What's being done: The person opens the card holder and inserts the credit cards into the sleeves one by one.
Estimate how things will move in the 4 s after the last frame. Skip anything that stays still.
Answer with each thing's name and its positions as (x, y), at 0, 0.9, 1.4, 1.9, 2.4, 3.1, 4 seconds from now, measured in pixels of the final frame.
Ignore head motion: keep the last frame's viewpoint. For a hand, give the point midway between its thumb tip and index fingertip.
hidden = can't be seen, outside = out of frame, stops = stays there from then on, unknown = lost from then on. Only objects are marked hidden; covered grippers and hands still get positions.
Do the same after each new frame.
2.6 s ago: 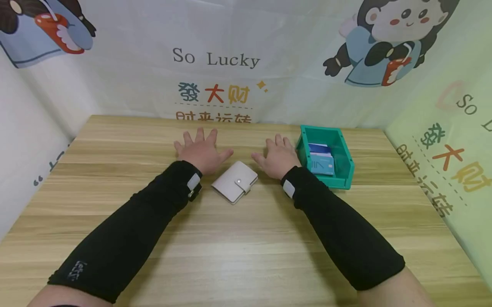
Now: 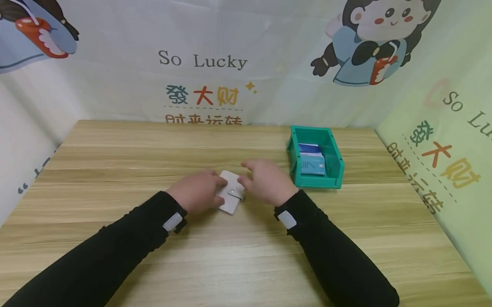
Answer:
beige snap card holder: (230, 192) (235, 214) (234, 218) (234, 218) (234, 218) (234, 218) (238, 214)
left hand: (222, 190) (227, 209) (228, 212) stops
right hand: (235, 171) (232, 202) (233, 209) (232, 210) unknown

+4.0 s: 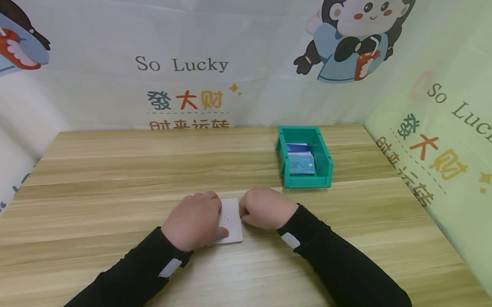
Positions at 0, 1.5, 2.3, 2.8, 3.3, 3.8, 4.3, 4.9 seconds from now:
beige snap card holder: (228, 220) (231, 219) (225, 216) (220, 213) (213, 212) stops
left hand: (218, 219) (224, 221) (216, 199) (205, 198) (197, 196) (196, 205) (198, 210) (199, 209)
right hand: (238, 214) (236, 213) (234, 204) stops

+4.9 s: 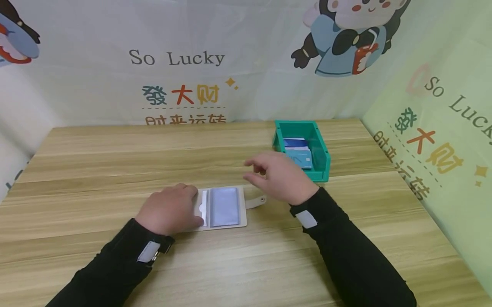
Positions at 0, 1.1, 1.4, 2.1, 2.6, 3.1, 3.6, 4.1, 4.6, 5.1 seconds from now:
teal credit card: (301, 159) (293, 157) (291, 157) (293, 157) (293, 156) (295, 154) (295, 149) (292, 134) (273, 144) (252, 156)
left hand: (196, 205) (197, 205) (197, 206) (197, 205) (197, 206) (197, 206) (197, 205) (196, 200) (198, 189) (202, 180)
right hand: (239, 171) (283, 154) (284, 152) (285, 151) (287, 151) (288, 151) (291, 146) (287, 134) (269, 139) (252, 151)

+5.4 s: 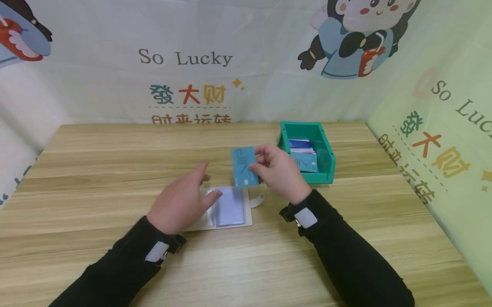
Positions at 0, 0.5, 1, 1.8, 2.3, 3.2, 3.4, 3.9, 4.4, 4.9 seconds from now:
teal credit card: (245, 167) (225, 182) (206, 196) (209, 204) (216, 205) (224, 205) (225, 205) (228, 205) stops
left hand: (212, 175) (214, 172) (201, 181) (204, 189) (208, 191) (209, 194) (211, 195) stops
right hand: (245, 160) (228, 174) (231, 201) (233, 203) (233, 204) (231, 203) (231, 202) (230, 199) (228, 197) (227, 194)

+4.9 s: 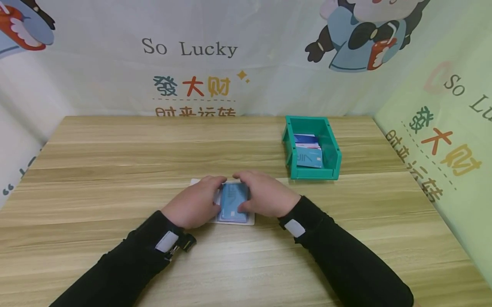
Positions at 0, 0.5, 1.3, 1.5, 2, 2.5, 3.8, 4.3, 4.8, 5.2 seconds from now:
teal credit card: (234, 201) (232, 200) (234, 200) (233, 199) (218, 196) (211, 197) (212, 200) stops
left hand: (218, 188) (218, 190) (222, 187) (225, 185) (216, 181) (208, 180) (209, 194) stops
right hand: (231, 189) (230, 182) (233, 181) (232, 177) (225, 183) (227, 205) (275, 148) (292, 149) stops

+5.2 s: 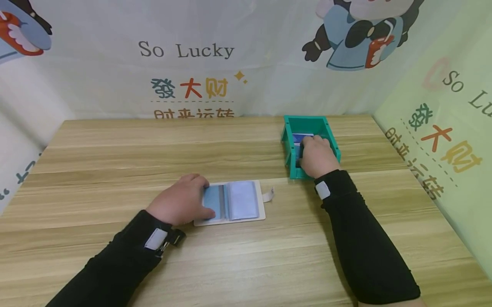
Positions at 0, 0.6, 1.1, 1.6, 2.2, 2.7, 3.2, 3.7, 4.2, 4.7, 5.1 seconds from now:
teal credit card: (301, 152) (303, 150) (304, 151) (304, 136) (259, 164) (241, 188) (238, 196) (236, 197) (232, 197) stops
right hand: (293, 151) (295, 148) (299, 141) (297, 126) (254, 152) (236, 173) (231, 180) (229, 183) (228, 185) (228, 194) (226, 197)

